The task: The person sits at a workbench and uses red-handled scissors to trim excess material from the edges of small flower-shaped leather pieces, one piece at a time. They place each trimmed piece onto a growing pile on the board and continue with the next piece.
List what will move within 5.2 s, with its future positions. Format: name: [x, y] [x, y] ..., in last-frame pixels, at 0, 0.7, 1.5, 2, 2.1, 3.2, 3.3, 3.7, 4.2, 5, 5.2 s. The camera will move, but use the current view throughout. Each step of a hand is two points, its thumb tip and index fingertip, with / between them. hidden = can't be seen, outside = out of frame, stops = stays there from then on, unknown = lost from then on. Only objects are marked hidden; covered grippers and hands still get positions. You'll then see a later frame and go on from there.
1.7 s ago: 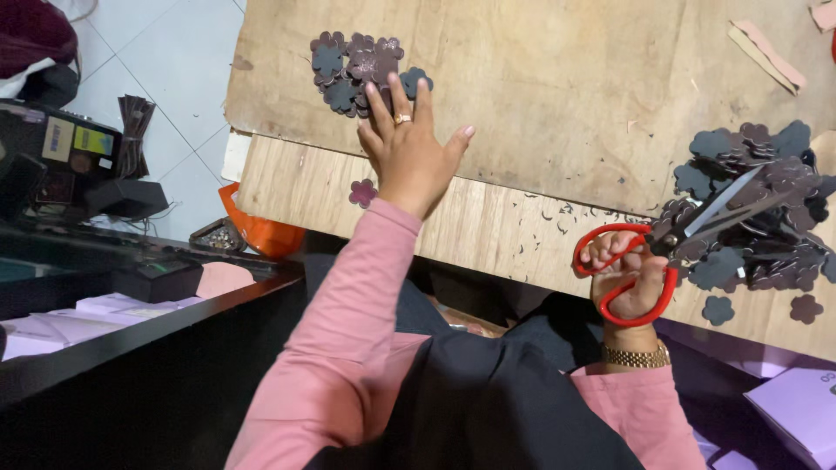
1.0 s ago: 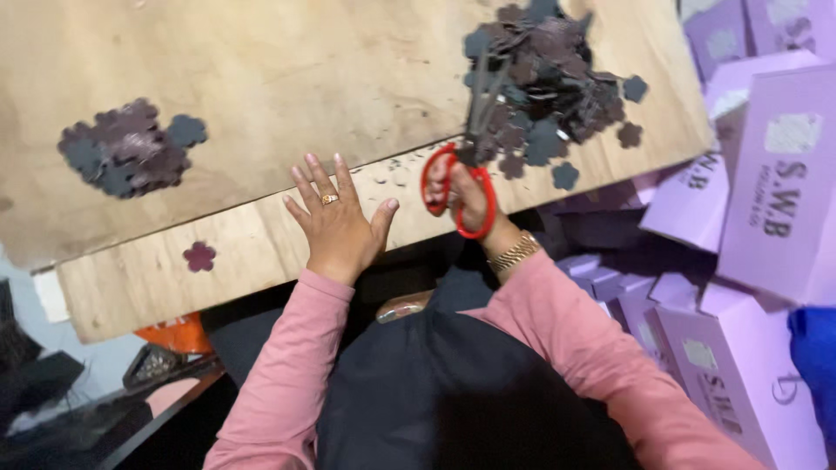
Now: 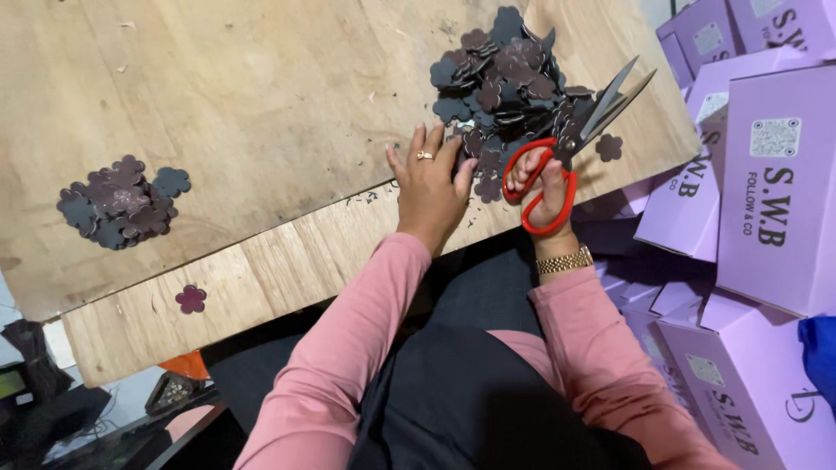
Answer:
red-handled scissors: [568, 146] [569, 122] [573, 129] [567, 129] [551, 116] [403, 91] [402, 98] [415, 112] [426, 118] [438, 133] [440, 131]
dark brown leather flower piece: hidden [463, 127] [460, 137] [402, 130] [411, 134] [334, 129] [332, 135] [335, 160] [331, 174] [331, 186] [333, 185]
left hand: [473, 163]/[456, 138] [465, 141]/[460, 137] [451, 143]/[448, 125] [387, 137]/[380, 114] [393, 140]/[384, 115] [317, 145]/[311, 121] [315, 145]/[316, 131] [313, 171]/[317, 162] [316, 189]/[304, 174] [317, 189]/[318, 186] [318, 190]/[316, 188]
right hand: [564, 151]/[528, 161] [562, 111]/[530, 133] [561, 119]/[533, 138] [509, 119]/[509, 133] [487, 122]/[492, 130] [349, 141]/[364, 124] [347, 147]/[362, 130] [360, 180]/[370, 160] [370, 163]/[384, 172] [369, 175]/[383, 163] [369, 184]/[381, 167]

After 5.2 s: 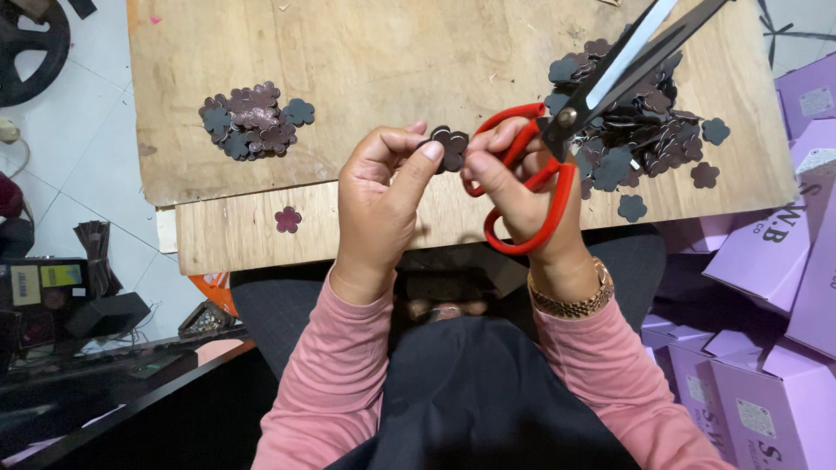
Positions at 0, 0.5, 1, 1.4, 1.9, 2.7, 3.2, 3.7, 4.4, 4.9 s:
red-handled scissors: [563, 121] [551, 126] [470, 179] [543, 150] [508, 151] [456, 185] stops
dark brown leather flower piece: [448, 149] [454, 147] [430, 132] [463, 160] [440, 137] [441, 135] stops
left hand: [434, 150]/[431, 148] [440, 149]/[443, 137] [414, 139]/[420, 129] [448, 162]/[447, 162] [432, 143]/[434, 135] [429, 149]/[423, 143] [430, 148]/[422, 141] [423, 149]/[417, 145] [420, 145]/[414, 138] [430, 153]/[432, 154]
right hand: [479, 156]/[495, 143] [467, 164]/[488, 147] [441, 230]/[438, 195] [470, 176]/[474, 167] [453, 190]/[465, 167] [429, 242]/[420, 190] [436, 231]/[420, 194] [450, 226]/[431, 207] [447, 221]/[441, 216] [444, 220]/[436, 209]

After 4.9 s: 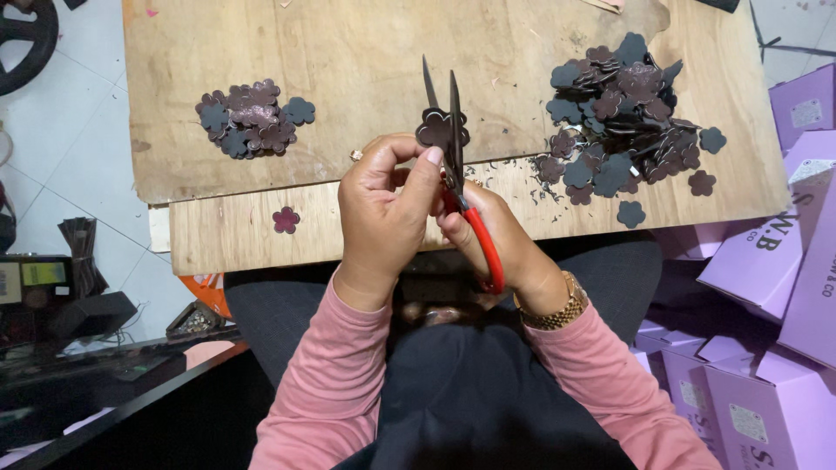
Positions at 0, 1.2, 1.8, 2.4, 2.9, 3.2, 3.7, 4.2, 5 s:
red-handled scissors: [455, 184] [453, 192] [454, 191] [453, 193] [455, 192] [462, 183] [553, 153] [566, 154] [461, 186]
dark brown leather flower piece: [441, 132] [434, 142] [441, 147] [441, 144] [441, 145] [423, 128] [465, 157] [453, 147] [419, 137]
left hand: [434, 156]/[436, 156] [418, 159]/[419, 166] [422, 164]/[423, 175] [428, 166]/[431, 171] [428, 162]/[430, 162] [411, 144]/[415, 138] [458, 168]/[458, 161] [446, 154]/[448, 149] [416, 145]/[411, 123]
right hand: [447, 223]/[437, 212] [456, 248]/[441, 226] [460, 246]/[446, 228] [463, 244]/[436, 227] [458, 245]/[442, 228] [448, 231]/[439, 212] [475, 175]/[491, 161] [486, 170]/[506, 162] [426, 235]/[434, 200]

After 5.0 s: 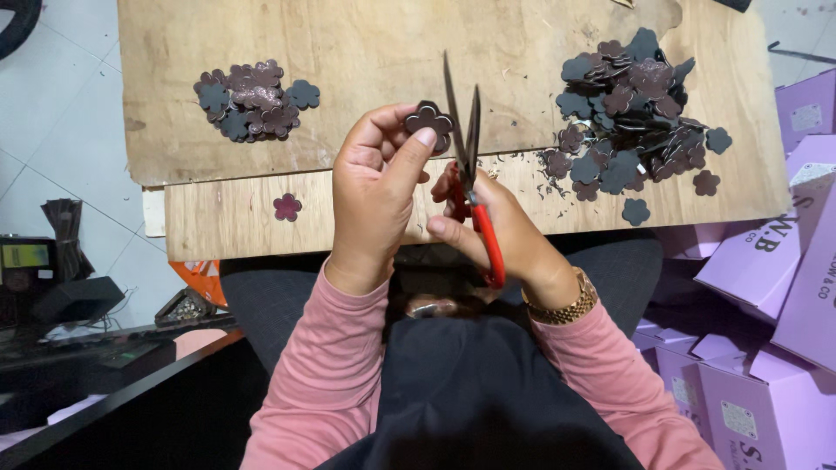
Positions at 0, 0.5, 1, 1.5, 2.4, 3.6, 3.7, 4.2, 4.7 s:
dark brown leather flower piece: [428, 125] [437, 138] [438, 137] [440, 138] [424, 140] [441, 145] [441, 145] [436, 146] [433, 141]
left hand: [426, 133]/[421, 110] [438, 149]/[412, 105] [438, 150]/[410, 105] [435, 146]/[424, 133] [421, 141]/[414, 137] [438, 148]/[427, 150] [439, 148]/[428, 150] [435, 149]/[424, 149] [430, 140]/[423, 144]
right hand: [431, 227]/[440, 191] [429, 235]/[428, 194] [429, 229]/[420, 191] [442, 233]/[427, 193] [440, 226]/[432, 191] [448, 205]/[443, 209] [448, 206]/[443, 208] [452, 205]/[441, 204] [456, 207]/[453, 213]

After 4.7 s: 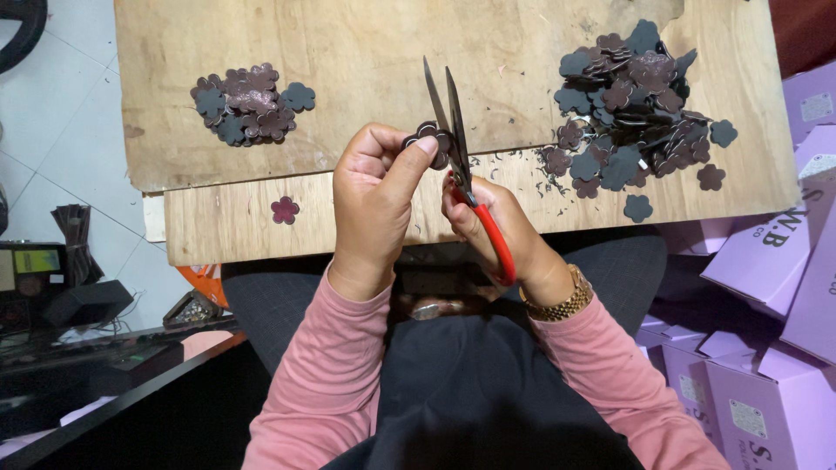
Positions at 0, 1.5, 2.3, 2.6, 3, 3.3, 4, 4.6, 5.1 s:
left hand: [425, 142]/[418, 147] [440, 148]/[425, 148] [427, 143]/[426, 139] [429, 144]/[427, 132] [434, 151]/[426, 135] [433, 152]/[424, 116] [440, 164]/[411, 111] [439, 158]/[413, 110] [441, 155]/[410, 108]
right hand: [452, 209]/[451, 215] [462, 226]/[452, 218] [459, 224]/[454, 218] [462, 231]/[449, 217] stops

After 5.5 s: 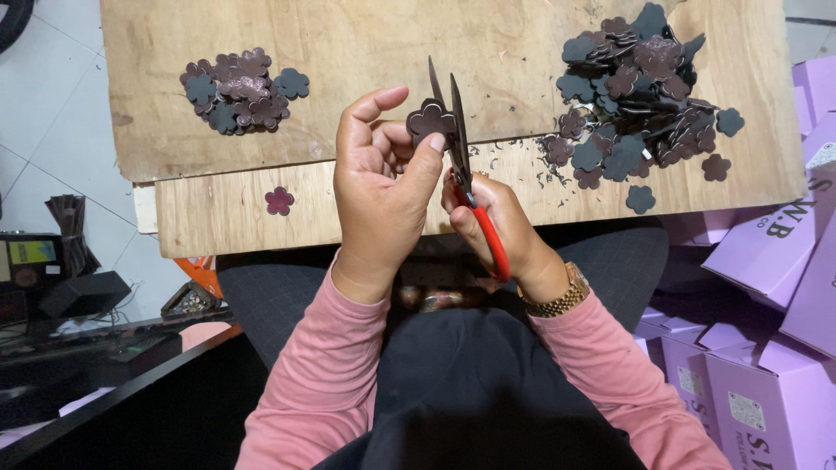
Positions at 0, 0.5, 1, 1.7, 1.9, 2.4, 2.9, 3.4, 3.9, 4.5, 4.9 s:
dark brown leather flower piece: [431, 124] [430, 122] [433, 123] [438, 129] [436, 131] [435, 133] [450, 120] [447, 124] [443, 115] [435, 129] [446, 144]
left hand: [439, 141]/[404, 93] [430, 141]/[389, 89] [429, 140]/[388, 86] [438, 146]/[400, 90] [435, 148]/[397, 92] [430, 145]/[387, 89] [427, 144]/[425, 134] [440, 140]/[434, 142] [436, 143]/[437, 141] [424, 149]/[420, 152] [434, 162]/[429, 168]
right hand: [457, 216]/[452, 212] [453, 217]/[449, 213] [461, 229]/[435, 198] [460, 222]/[441, 199] [456, 223]/[443, 205] [455, 224]/[449, 215] [469, 215]/[449, 218] [459, 221]/[444, 212] [466, 221]/[442, 218] [469, 236]/[452, 224] [469, 241]/[447, 219]

